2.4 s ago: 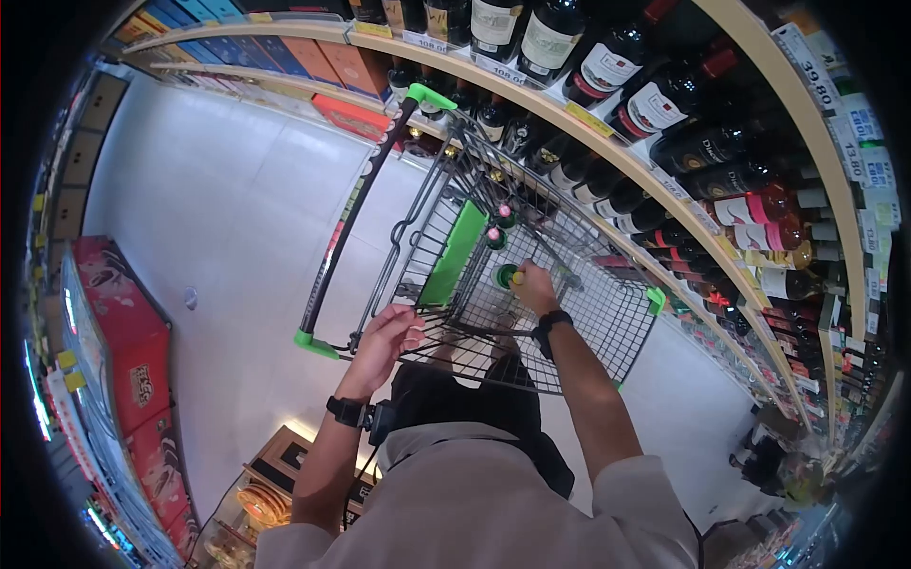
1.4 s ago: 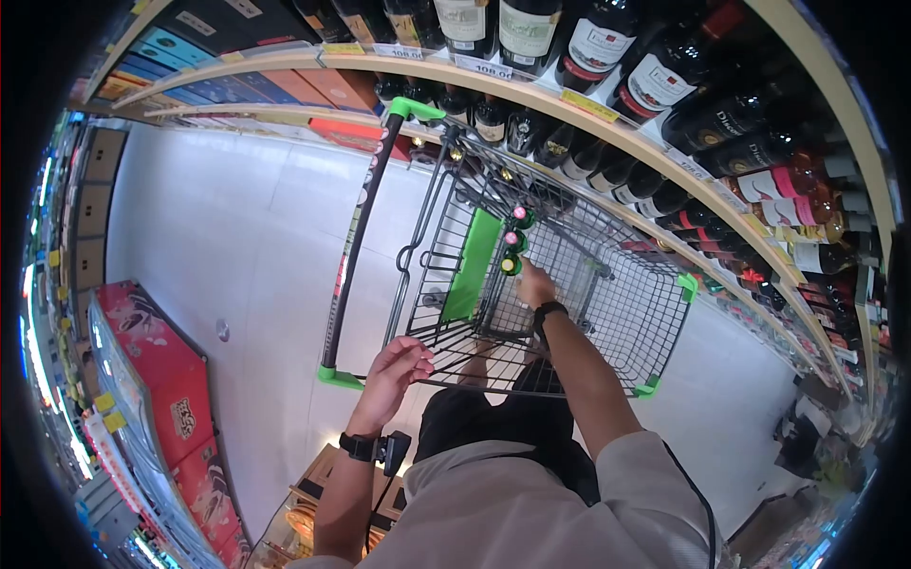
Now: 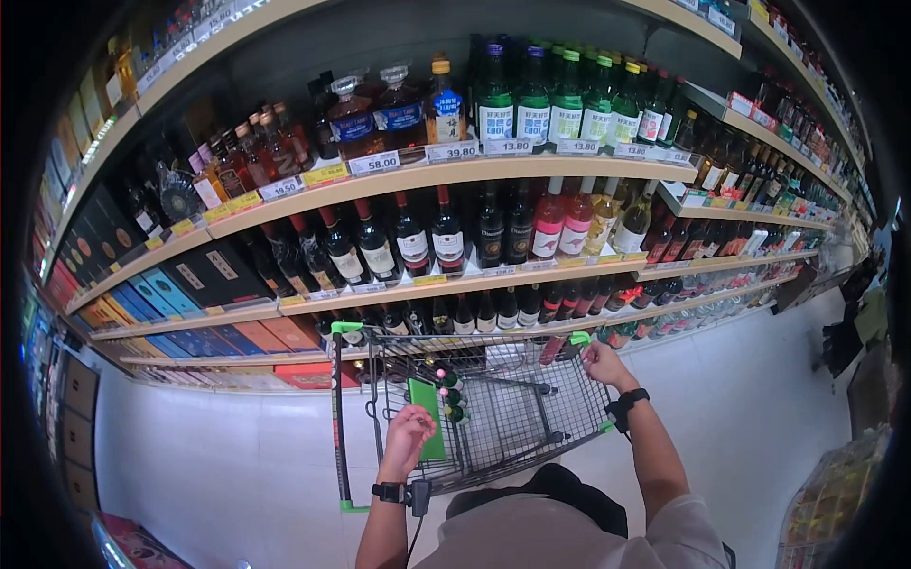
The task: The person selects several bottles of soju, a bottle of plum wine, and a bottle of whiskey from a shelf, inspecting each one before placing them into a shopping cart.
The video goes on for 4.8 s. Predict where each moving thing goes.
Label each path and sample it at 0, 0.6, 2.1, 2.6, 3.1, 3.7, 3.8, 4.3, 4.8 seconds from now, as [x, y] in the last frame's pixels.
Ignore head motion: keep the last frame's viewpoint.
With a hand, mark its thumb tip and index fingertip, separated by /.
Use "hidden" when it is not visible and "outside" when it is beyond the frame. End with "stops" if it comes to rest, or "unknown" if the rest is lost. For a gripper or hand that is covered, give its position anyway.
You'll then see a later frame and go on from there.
green soju bottle with yellow cap: [625, 114] [625, 114] [625, 114] [626, 107] [681, 114] [632, 225] [615, 239] [537, 273] [482, 308]
left hand: [422, 427]/[422, 412] [491, 331]/[490, 326] [572, 183]/[575, 158] [569, 186]/[570, 158] [567, 188]/[567, 160] [631, 272]/[607, 232] [620, 294]/[591, 249] [540, 336]/[514, 287] [457, 365]/[477, 321]
right hand: [587, 365]/[584, 359] [622, 297]/[628, 297] [635, 126]/[648, 99] [619, 121]/[634, 102] [674, 122]/[683, 100] [635, 233]/[627, 206] [619, 249]/[611, 219] [564, 241]/[535, 233] [493, 242]/[472, 244]

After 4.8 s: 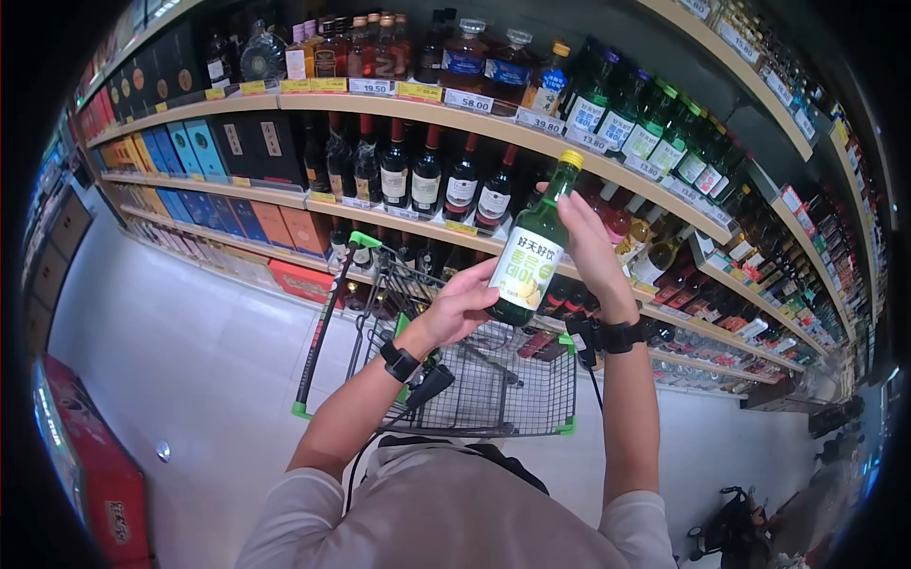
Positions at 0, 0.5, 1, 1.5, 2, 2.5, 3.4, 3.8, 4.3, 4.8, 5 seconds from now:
green soju bottle with yellow cap: [532, 249] [509, 235] [491, 250] [483, 238] [473, 251] [447, 302] [472, 355] [458, 378] [445, 380] [432, 381] [429, 382]
left hand: [495, 287]/[518, 262] [489, 311]/[472, 244] [437, 268]/[494, 279] [470, 304]/[455, 260] [419, 273]/[473, 280] [416, 307]/[442, 305] [370, 342]/[380, 346] [344, 343]/[354, 350] [337, 347]/[348, 355] [340, 356]/[348, 364] [342, 358]/[350, 367]
right hand: [566, 198]/[543, 195] [528, 186]/[529, 191] [516, 192]/[501, 178] [490, 186]/[497, 184] [487, 192]/[489, 176] [444, 274]/[451, 254] [481, 348]/[488, 339] [465, 373]/[469, 363] [446, 379]/[451, 371] [432, 375]/[435, 370] [425, 377]/[427, 369]

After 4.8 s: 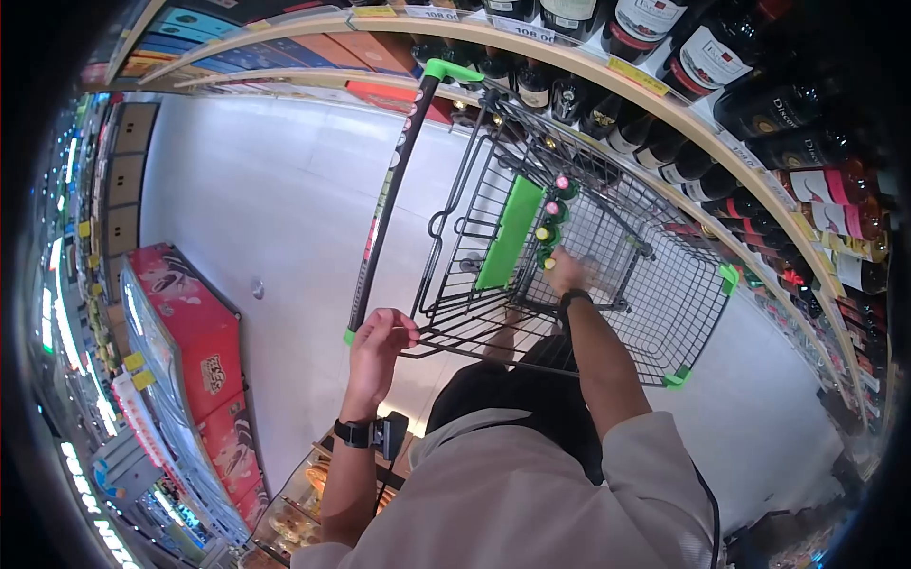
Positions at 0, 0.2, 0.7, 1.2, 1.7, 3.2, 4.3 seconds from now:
left hand: [387, 312]/[401, 321] [390, 314]/[404, 324] [401, 315]/[413, 321] [429, 323]/[438, 319] [475, 320]/[481, 314] unknown
right hand: [547, 264]/[553, 256] [537, 266]/[543, 255] [575, 293]/[580, 290] [648, 337]/[647, 334] [745, 400]/[744, 396] unknown

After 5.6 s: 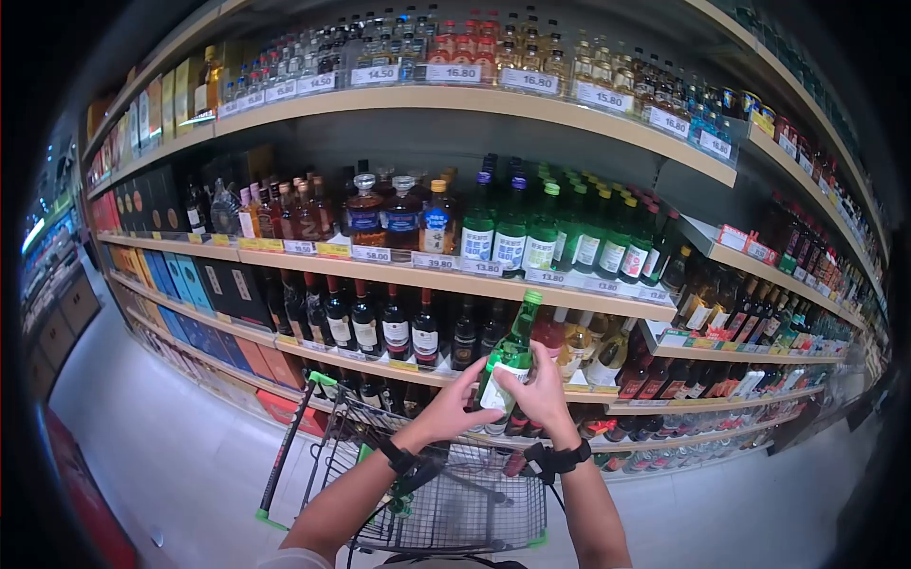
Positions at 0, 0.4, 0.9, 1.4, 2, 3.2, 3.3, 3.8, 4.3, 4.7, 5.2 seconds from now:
green soju bottle with light green cap: [508, 363] [442, 369] [409, 386] [377, 398] [369, 375] [377, 438] [380, 446] [390, 472] [399, 511] [401, 519] [396, 520]
left hand: [499, 417]/[490, 359] [435, 437]/[425, 370] [389, 443]/[397, 381] [335, 417]/[393, 407] [339, 389]/[380, 392] [361, 434]/[391, 461] [365, 444]/[393, 477] [336, 475]/[346, 480] [310, 487]/[316, 490] [307, 490]/[313, 492] [306, 499]/[312, 500]
right hand: [498, 372]/[520, 342] [465, 363]/[459, 349] [425, 366]/[419, 351] [389, 348]/[391, 333] [371, 315]/[379, 322] [370, 388]/[376, 379] [375, 394]/[378, 387] [388, 458]/[401, 457] [401, 514]/[399, 505] [398, 521]/[399, 514] [393, 521]/[394, 517]

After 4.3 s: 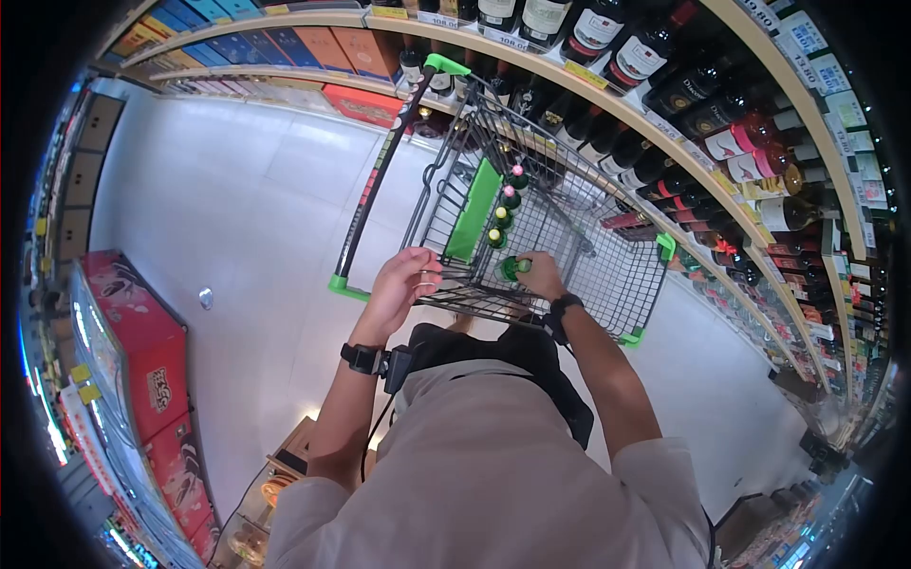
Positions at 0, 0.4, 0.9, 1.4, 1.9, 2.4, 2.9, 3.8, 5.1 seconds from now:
green soju bottle with light green cap: [514, 267] [502, 267] [490, 260] [489, 259] [489, 259] [489, 259] [489, 259] [489, 259] hidden
left hand: [425, 255]/[433, 258] [419, 261]/[428, 262] [413, 272]/[421, 271] [427, 264]/[436, 265] [449, 245]/[458, 250] [506, 233]/[513, 237] [553, 217]/[561, 219] [630, 230]/[632, 231] [781, 202]/[785, 185]
right hand: [518, 274]/[517, 259] [500, 269]/[502, 259] [487, 262]/[488, 255] [506, 267]/[505, 257] [572, 289]/[573, 287] [643, 339]/[638, 340] [744, 278]/[743, 275] unknown

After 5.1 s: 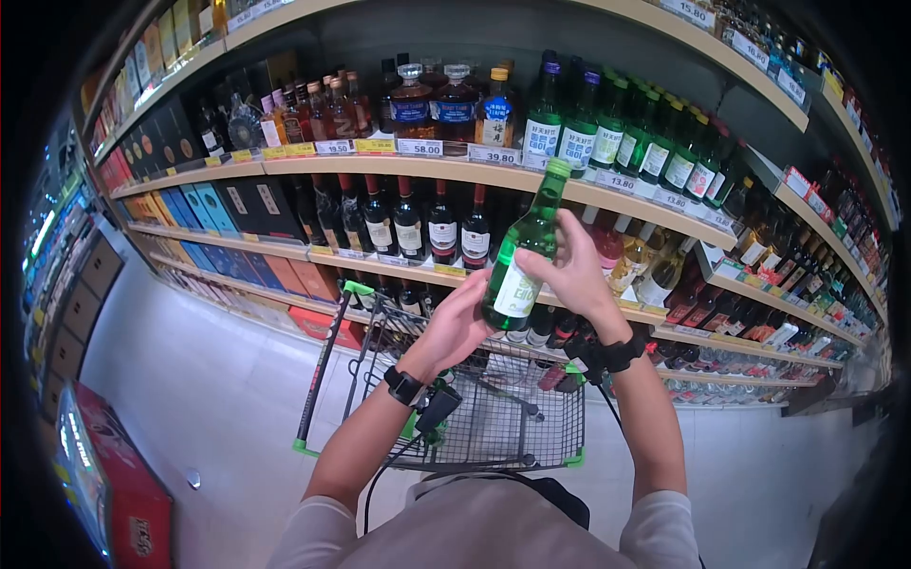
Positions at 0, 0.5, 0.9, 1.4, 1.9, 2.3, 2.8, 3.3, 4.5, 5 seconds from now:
green soju bottle with light green cap: [524, 256] [514, 252] [517, 260] [477, 268] [428, 273] [415, 277] [396, 314] [415, 309] [443, 411] [443, 440]
left hand: [481, 281]/[503, 269] [468, 273]/[519, 276] [472, 290]/[494, 279] [439, 295]/[493, 301] [376, 296]/[433, 291] [363, 297]/[416, 294] [365, 279]/[407, 281] [385, 312]/[422, 319] [357, 416]/[363, 416] [329, 419]/[334, 419]
right hand: [521, 255]/[533, 217] [540, 220]/[513, 212] [545, 225]/[504, 214] [487, 207]/[465, 209] [426, 206]/[421, 215] [408, 212]/[400, 214] [353, 351]/[340, 313] [370, 305]/[385, 267] [436, 403]/[444, 392] [445, 444]/[440, 434]

